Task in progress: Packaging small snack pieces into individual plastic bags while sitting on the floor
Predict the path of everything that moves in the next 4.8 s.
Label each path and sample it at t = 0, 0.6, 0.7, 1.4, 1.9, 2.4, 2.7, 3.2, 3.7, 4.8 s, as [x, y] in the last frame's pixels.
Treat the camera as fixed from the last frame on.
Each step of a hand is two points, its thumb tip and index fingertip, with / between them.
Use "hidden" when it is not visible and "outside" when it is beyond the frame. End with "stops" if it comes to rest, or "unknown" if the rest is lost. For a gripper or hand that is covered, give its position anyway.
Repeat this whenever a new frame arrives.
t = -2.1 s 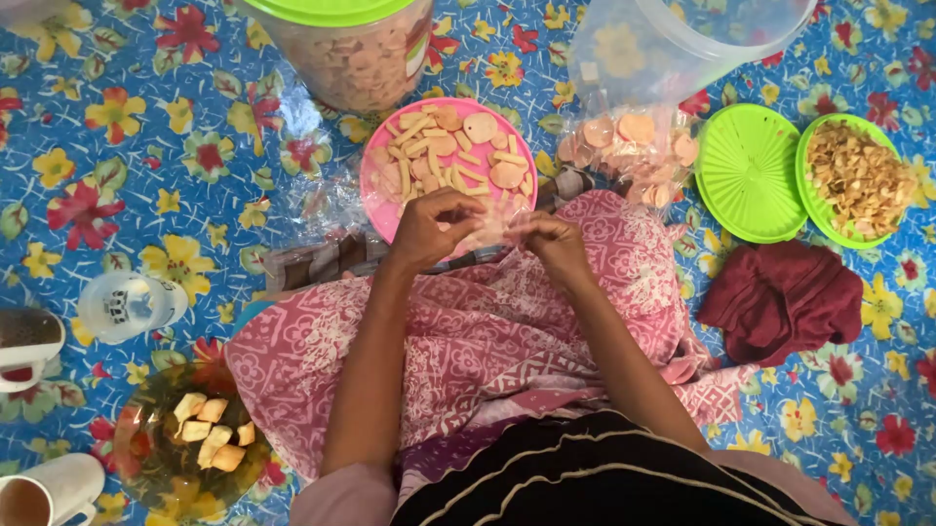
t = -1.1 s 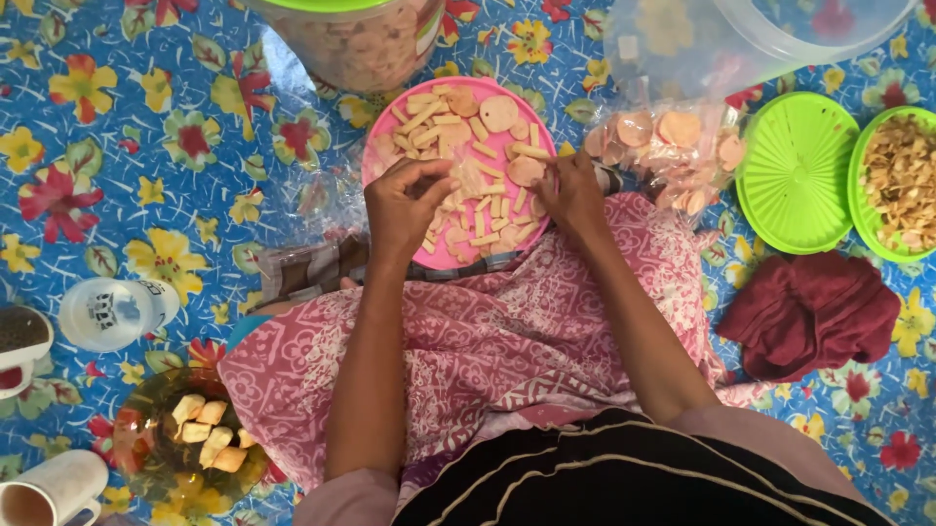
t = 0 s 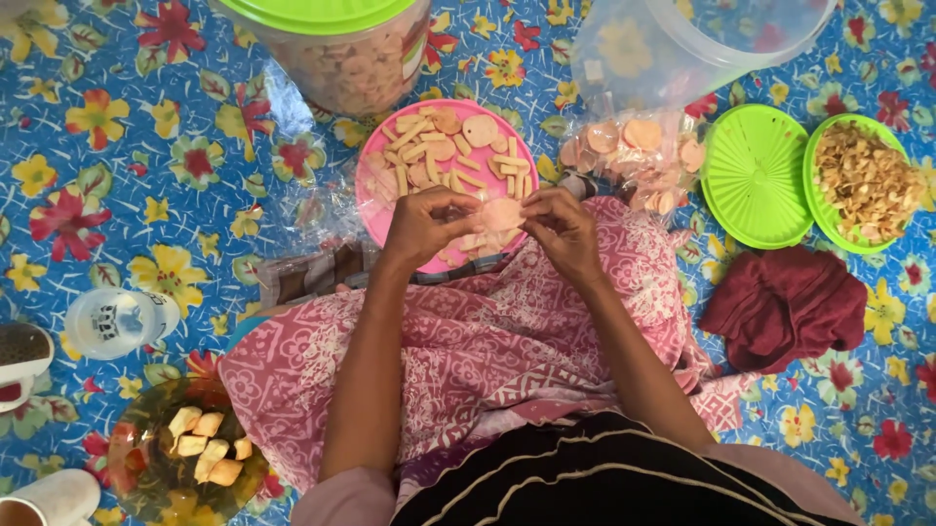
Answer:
small clear plastic bag: [488, 224] [483, 230] [482, 231] [471, 228] [478, 217] [481, 224] [495, 230] [656, 176] hidden hidden
round pink cracker: [500, 215] [479, 225] [478, 226] [466, 230] [473, 221] [477, 225] [493, 236] [652, 180] hidden hidden
left hand: [485, 226]/[480, 199] [492, 241]/[488, 204] [491, 240]/[491, 207] [473, 208]/[474, 207] [488, 197]/[485, 190] [484, 205]/[479, 209] [487, 205]/[489, 215] [451, 200]/[456, 194] [337, 177]/[338, 162] [302, 155]/[299, 142]
right hand: [518, 220]/[523, 209] [502, 234]/[512, 206] [495, 237]/[511, 204] [484, 229]/[482, 203] [486, 217]/[484, 210] [494, 220]/[495, 214] [513, 228]/[511, 221] [698, 183]/[692, 172] [612, 211]/[612, 197] [394, 225]/[395, 212]

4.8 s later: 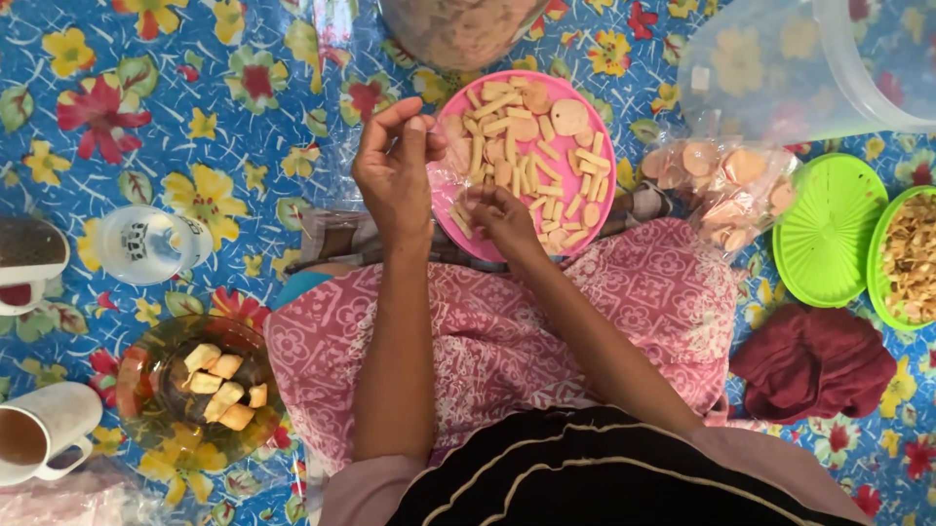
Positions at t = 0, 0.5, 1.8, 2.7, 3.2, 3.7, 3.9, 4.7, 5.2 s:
small clear plastic bag: [448, 172] [507, 172] [586, 242] [582, 240] [588, 220] [596, 214] [600, 218] [548, 174] [509, 150]
left hand: [416, 120]/[416, 104] [476, 142]/[479, 129] [576, 250]/[575, 248] [583, 252]/[569, 247] [576, 213]/[585, 199] [593, 217]/[599, 192] [598, 240]/[605, 206] [541, 190]/[534, 168] [503, 164]/[491, 145]
right hand: [468, 206]/[470, 190] [534, 196]/[541, 171] [571, 258]/[576, 258] [592, 250]/[588, 247] [604, 232]/[609, 229] [605, 236]/[603, 226] [597, 239]/[593, 225] [584, 250]/[582, 238] [547, 195]/[542, 180]

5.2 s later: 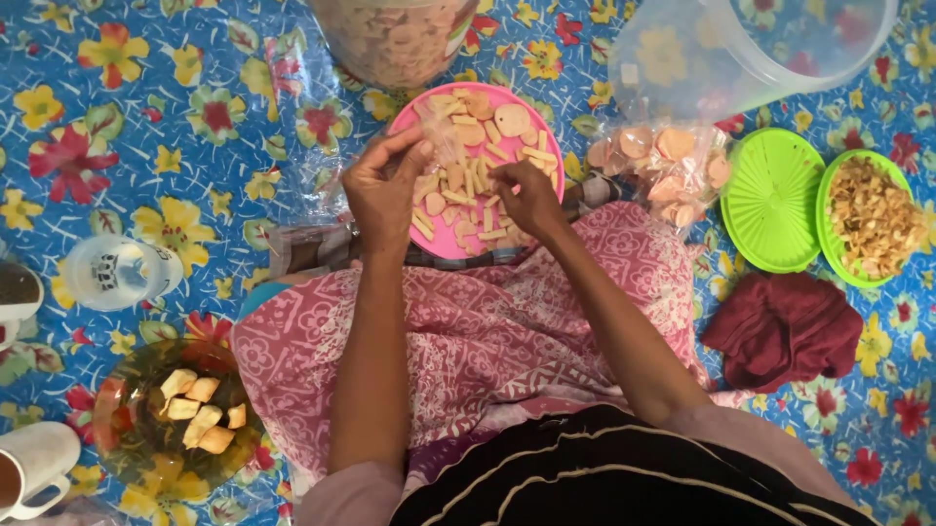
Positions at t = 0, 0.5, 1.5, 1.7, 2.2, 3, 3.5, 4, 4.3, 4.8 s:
small clear plastic bag: [437, 131] [458, 119] [502, 166] [512, 176] [533, 208] [524, 182] [508, 191] [509, 209] [518, 216] [525, 246]
round pale cracker with a dark spot: [512, 120] [510, 117] [536, 168] [539, 180] [534, 202] [524, 173] [508, 178] [507, 204] [515, 211] [523, 237]
left hand: [434, 146]/[421, 129] [455, 134]/[444, 119] [488, 177]/[494, 156] [504, 190]/[508, 170] [519, 214]/[522, 193] [520, 193]/[513, 146] [503, 165]/[505, 151] [502, 181]/[506, 177] [523, 201]/[521, 181] [510, 229]/[515, 218]
right hand: [498, 186]/[491, 172] [505, 133]/[525, 105] [548, 179]/[558, 159] [551, 191]/[563, 168] [548, 207]/[553, 182] [536, 194]/[551, 149] [530, 192]/[533, 165] [535, 197]/[532, 200] [544, 201]/[542, 204] [549, 218]/[545, 223]

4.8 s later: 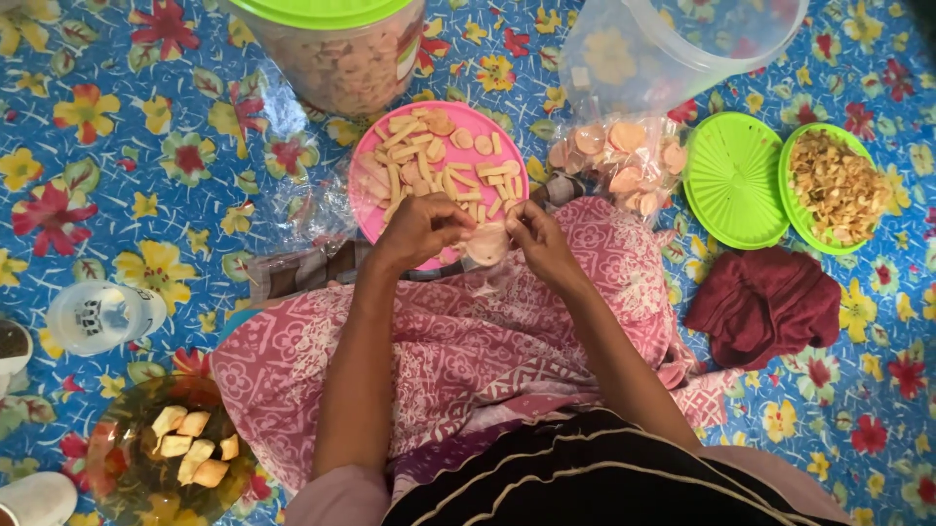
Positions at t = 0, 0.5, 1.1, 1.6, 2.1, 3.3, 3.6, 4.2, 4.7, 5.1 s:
small clear plastic bag: [487, 251] [487, 256] [476, 240] [482, 224] [571, 167] hidden hidden hidden hidden hidden
round pale cracker with a dark spot: [487, 244] [487, 248] [474, 241] [482, 225] [562, 169] hidden hidden hidden hidden hidden
small clear plastic bag: hidden hidden hidden hidden hidden hidden hidden [351, 182] [358, 178] [310, 190]
left hand: [471, 237]/[474, 226] [464, 232]/[484, 228] [468, 224]/[474, 214] [472, 211]/[472, 206] [448, 189]/[450, 180] [348, 208]/[341, 200] [371, 213]/[346, 197] [342, 206]/[350, 208] [328, 177]/[326, 175] [267, 187]/[263, 186]
right hand: [506, 223]/[504, 227] [508, 227]/[507, 231] [496, 212]/[495, 204] [499, 215]/[500, 211] [595, 167]/[598, 168] [557, 227]/[554, 212] [558, 226]/[554, 212] [559, 225]/[556, 211] [543, 238]/[541, 221] [458, 241]/[450, 223]

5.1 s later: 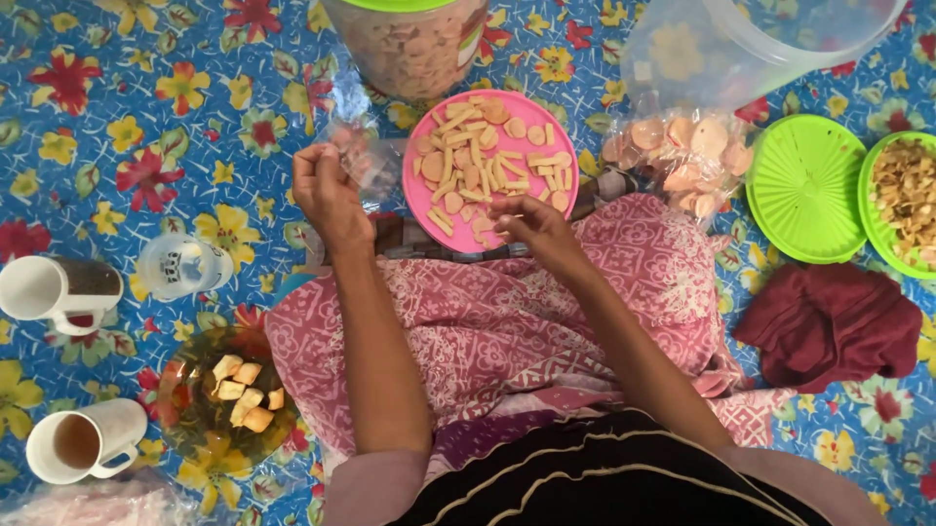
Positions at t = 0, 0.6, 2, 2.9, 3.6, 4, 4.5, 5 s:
small clear plastic bag: [366, 161] [483, 185] [526, 211] [540, 213] [434, 98] [434, 102] [468, 137] [496, 177]
pale yellow snack stick: hidden hidden hidden hidden hidden hidden [504, 160] [525, 185]
left hand: [328, 154]/[324, 153] [458, 162]/[456, 161] [524, 214]/[514, 213] [534, 226]/[537, 202] [432, 115]/[414, 98] [435, 117]/[419, 102] [460, 152]/[455, 130] [490, 187]/[490, 164]
right hand: [500, 220]/[494, 202] [521, 196]/[514, 188] [542, 212]/[536, 208] [548, 229]/[540, 216] [493, 167]/[485, 158] [464, 168]/[458, 168] [520, 169]/[518, 157] [546, 184]/[543, 174]

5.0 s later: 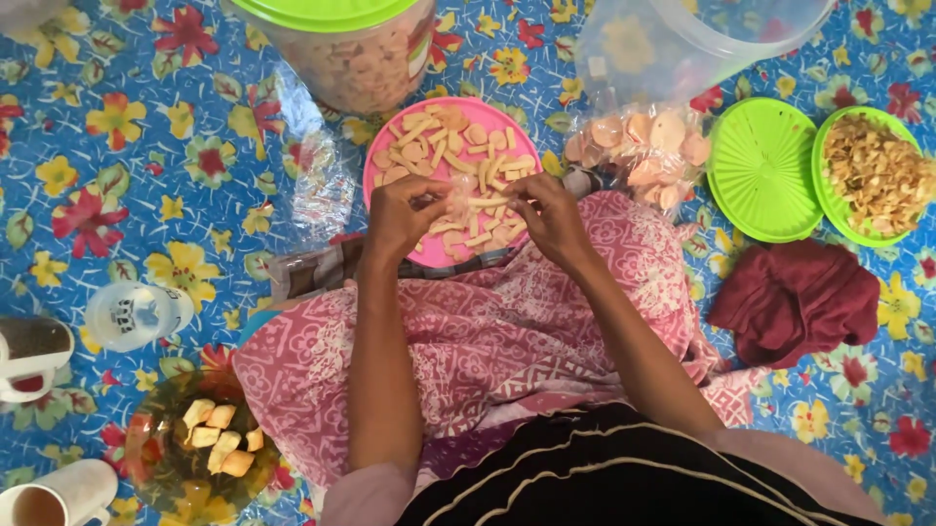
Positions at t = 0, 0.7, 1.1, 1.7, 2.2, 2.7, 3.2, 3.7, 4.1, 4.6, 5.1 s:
small clear plastic bag: [458, 197] [476, 196] [454, 172] [455, 178] [471, 194] [481, 213] [479, 210] [485, 206] [485, 202] [492, 208] [503, 201]
pale yellow snack stick: [488, 202] [471, 203] [453, 179] [452, 185] [465, 200] [477, 212] [474, 211] [482, 209] [482, 199] [490, 211] [500, 204]
pale yellow snack stick: hidden hidden hidden [464, 221] [492, 201] [490, 208] [486, 210] [487, 204] [487, 197] [496, 210] [506, 202]
left hand: [453, 207]/[451, 185] [473, 210]/[470, 183] [450, 178]/[442, 155] [450, 185]/[446, 159] [459, 202]/[462, 176] [474, 220]/[476, 180] [461, 205]/[464, 171] [473, 212]/[478, 189] [477, 202]/[482, 188] [484, 198]/[484, 186] [491, 223]/[490, 195]
right hand: [510, 199]/[506, 190] [491, 198]/[494, 175] [476, 210]/[468, 198] [468, 217]/[465, 204] [500, 207]/[498, 196] [505, 212]/[502, 202] [505, 209]/[501, 201] [499, 201]/[499, 191] [495, 196]/[492, 172] [483, 221]/[492, 189] [510, 213]/[520, 181]

